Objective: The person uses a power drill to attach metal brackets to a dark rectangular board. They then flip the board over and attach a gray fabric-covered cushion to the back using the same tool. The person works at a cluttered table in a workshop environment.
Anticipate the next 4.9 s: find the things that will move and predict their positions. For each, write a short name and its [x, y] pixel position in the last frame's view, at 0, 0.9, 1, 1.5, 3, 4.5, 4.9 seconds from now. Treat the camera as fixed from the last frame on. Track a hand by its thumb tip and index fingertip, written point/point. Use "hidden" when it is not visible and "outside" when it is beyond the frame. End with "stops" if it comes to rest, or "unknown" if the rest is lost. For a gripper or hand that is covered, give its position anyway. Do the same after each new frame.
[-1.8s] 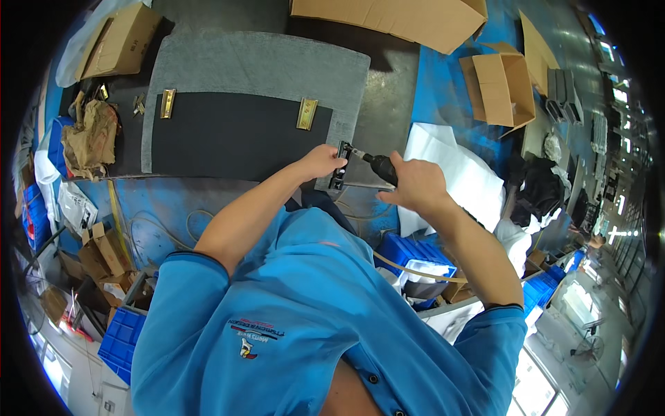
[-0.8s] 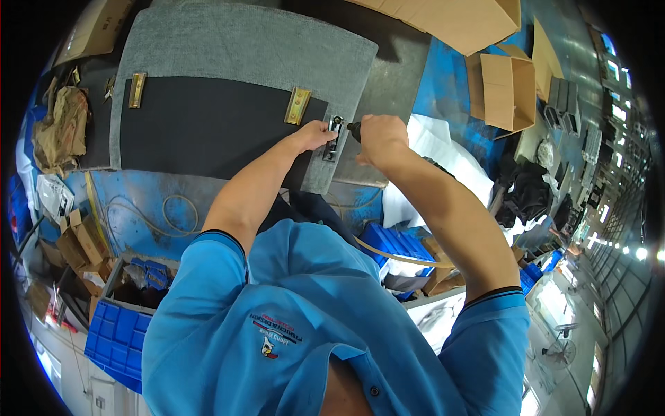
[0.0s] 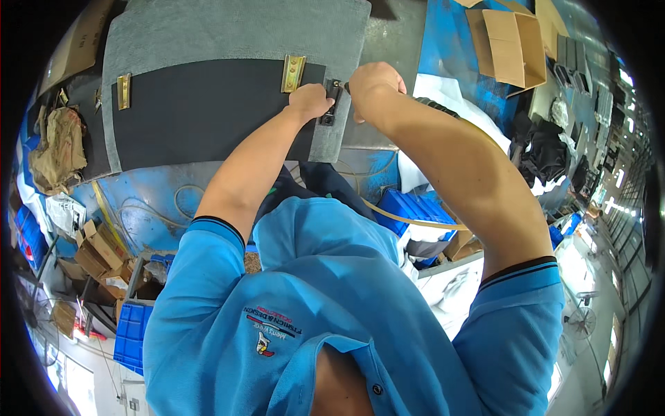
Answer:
black pneumatic screwdriver: [395, 96] [392, 95] [393, 97] [392, 99] [367, 167] [357, 145] [356, 144]
left hand: [332, 102]/[319, 101] [333, 102]/[320, 101] [333, 102]/[320, 102] [334, 102]/[321, 104] [331, 120]/[344, 123] [339, 129]/[343, 140] [338, 129]/[342, 141]
right hand: [368, 116]/[377, 101] [367, 116]/[372, 100] [368, 116]/[372, 99] [369, 116]/[372, 104] [343, 183]/[374, 165] [341, 162]/[361, 152] [341, 161]/[362, 151]

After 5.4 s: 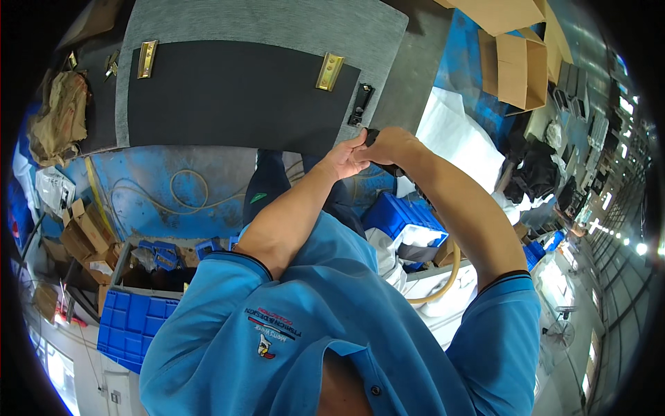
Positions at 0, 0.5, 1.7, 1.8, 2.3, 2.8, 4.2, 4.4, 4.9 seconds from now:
black pneumatic screwdriver: [380, 149] [386, 157] [412, 118] [412, 118] [413, 124] hidden [133, 211] [136, 225] [84, 161]
left hand: [363, 128]/[361, 141] [361, 130]/[364, 141] [373, 91]/[379, 105] [373, 92]/[382, 104] [263, 138]/[272, 139] [150, 192]/[150, 184] unknown
right hand: [367, 161]/[382, 155] [363, 160]/[382, 152] [392, 124]/[405, 114] [388, 123]/[405, 114] [403, 127]/[414, 122] [362, 180]/[376, 183] [132, 223]/[156, 210] [134, 234]/[157, 222] [74, 172]/[97, 150]

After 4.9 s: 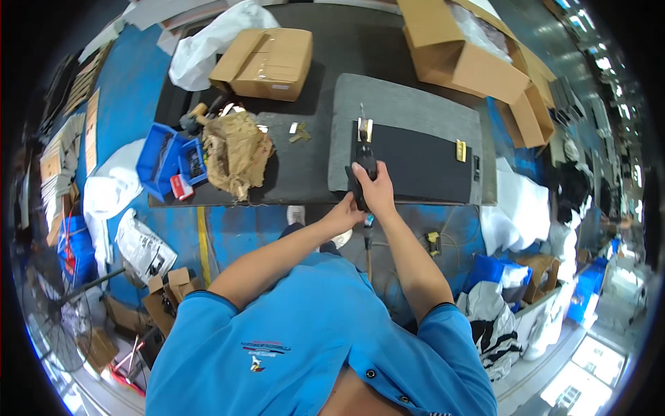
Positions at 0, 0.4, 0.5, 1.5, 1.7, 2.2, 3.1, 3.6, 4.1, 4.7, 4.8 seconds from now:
black pneumatic screwdriver: [366, 166] [288, 139] [283, 135] [283, 143] stops
gray fabric-covered hollow armrest: [410, 139] [410, 139] [410, 139] [410, 139] [410, 139] [410, 139] [437, 117] [433, 126] [403, 127] [410, 133] [414, 139]
long black board strip: hidden hidden hidden hidden hidden hidden hidden hidden [162, 99] [168, 80] [171, 76]
left hand: [364, 213]/[362, 198] [298, 147]/[292, 151] [292, 147]/[286, 150] [312, 185]/[313, 183] [323, 212]/[324, 214] [336, 199]/[322, 203] [343, 87]/[337, 81] [346, 107]/[336, 92] [226, 124]/[229, 127] [195, 118]/[177, 111] [196, 117]/[178, 111]
right hand: [356, 170]/[368, 167] [341, 235]/[348, 226] [355, 267]/[363, 263] [419, 207]/[422, 204] [416, 123]/[425, 115] [429, 108]/[430, 103] [446, 148]/[454, 133] [404, 94]/[402, 118] [428, 97]/[445, 103] [439, 113]/[467, 116] [441, 115]/[468, 119]

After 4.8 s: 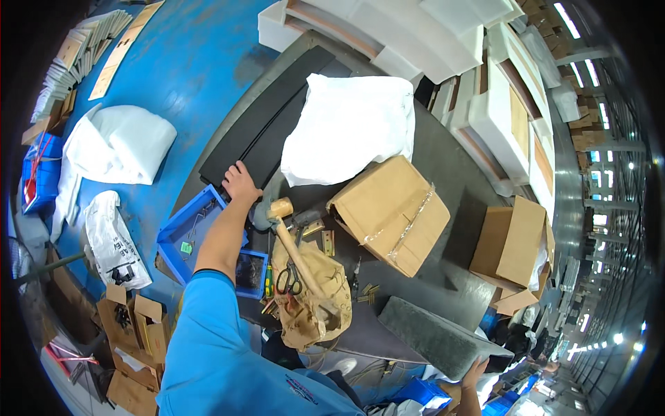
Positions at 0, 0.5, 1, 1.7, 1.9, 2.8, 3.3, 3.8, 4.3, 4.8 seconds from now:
gray fabric-covered hollow armrest: [445, 338] [449, 346] [492, 396] [481, 369] [481, 359] [505, 365] [480, 348] [464, 341] [483, 358] [468, 359]
long black board strip: [262, 120] [271, 166] [516, 368] outside outside [521, 368] [519, 370] [520, 370] [536, 362] [509, 372]
left hand: [258, 194]/[236, 165] [238, 235]/[216, 211] [410, 415]/[427, 401] [495, 344]/[500, 333] [491, 339]/[500, 331] [503, 349]/[509, 344] [491, 339]/[488, 337] [481, 335]/[478, 333] [487, 363]/[482, 355] [462, 371]/[464, 365]
right hand: [478, 356]/[488, 356] [475, 353]/[484, 352] [465, 415]/[475, 395] outside outside [499, 364]/[498, 359] [499, 364]/[497, 358] [500, 362]/[498, 358] [515, 368]/[512, 363] [512, 372]/[507, 374]

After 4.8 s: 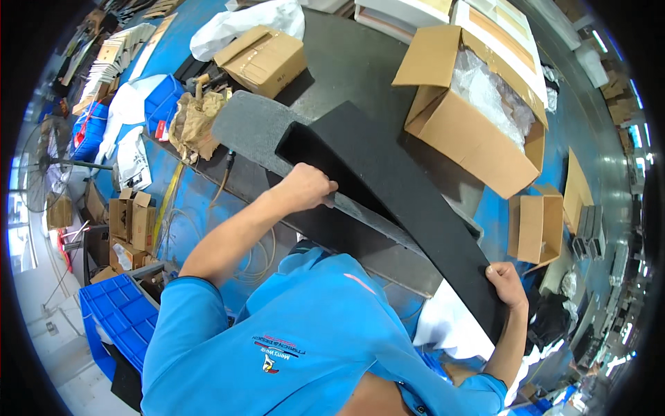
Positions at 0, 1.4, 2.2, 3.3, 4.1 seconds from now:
gray fabric-covered hollow armrest: [335, 183] [371, 192] [352, 189] [352, 189] [355, 201]
long black board strip: [416, 203] [399, 251] [396, 228] [345, 205] [336, 248]
left hand: [326, 207]/[324, 190] [426, 190]/[429, 186] [390, 247]/[400, 212] [334, 185]/[337, 168] [346, 204]/[349, 190]
right hand: [483, 270]/[480, 280] [445, 254]/[453, 274] [446, 234]/[448, 255] [374, 218]/[383, 226] unknown

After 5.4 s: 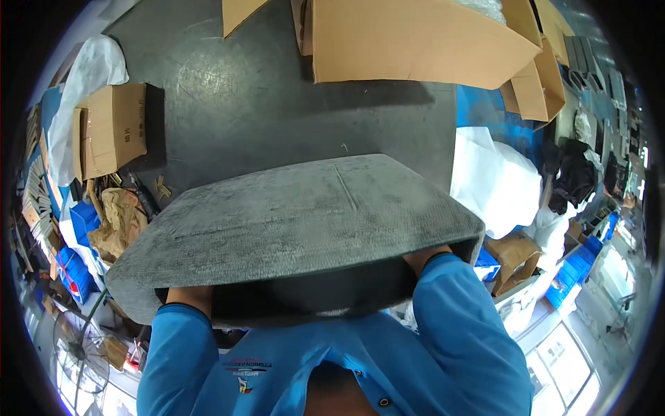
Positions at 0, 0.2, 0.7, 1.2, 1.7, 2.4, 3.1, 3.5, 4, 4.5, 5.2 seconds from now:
gray fabric-covered hollow armrest: [299, 237] [298, 242] [277, 248] [297, 249] [300, 247] [268, 251] [215, 293] [170, 329] [160, 344] [134, 302] [144, 253]
left hand: [230, 198]/[217, 184] [227, 201]/[215, 190] [226, 207]/[213, 197] [217, 207]/[205, 199] [215, 200]/[204, 193] [239, 190]/[228, 183] [171, 304]/[167, 280] [124, 274]/[124, 247] [153, 267]/[144, 230] [134, 251]/[138, 250] [125, 221]/[124, 215]

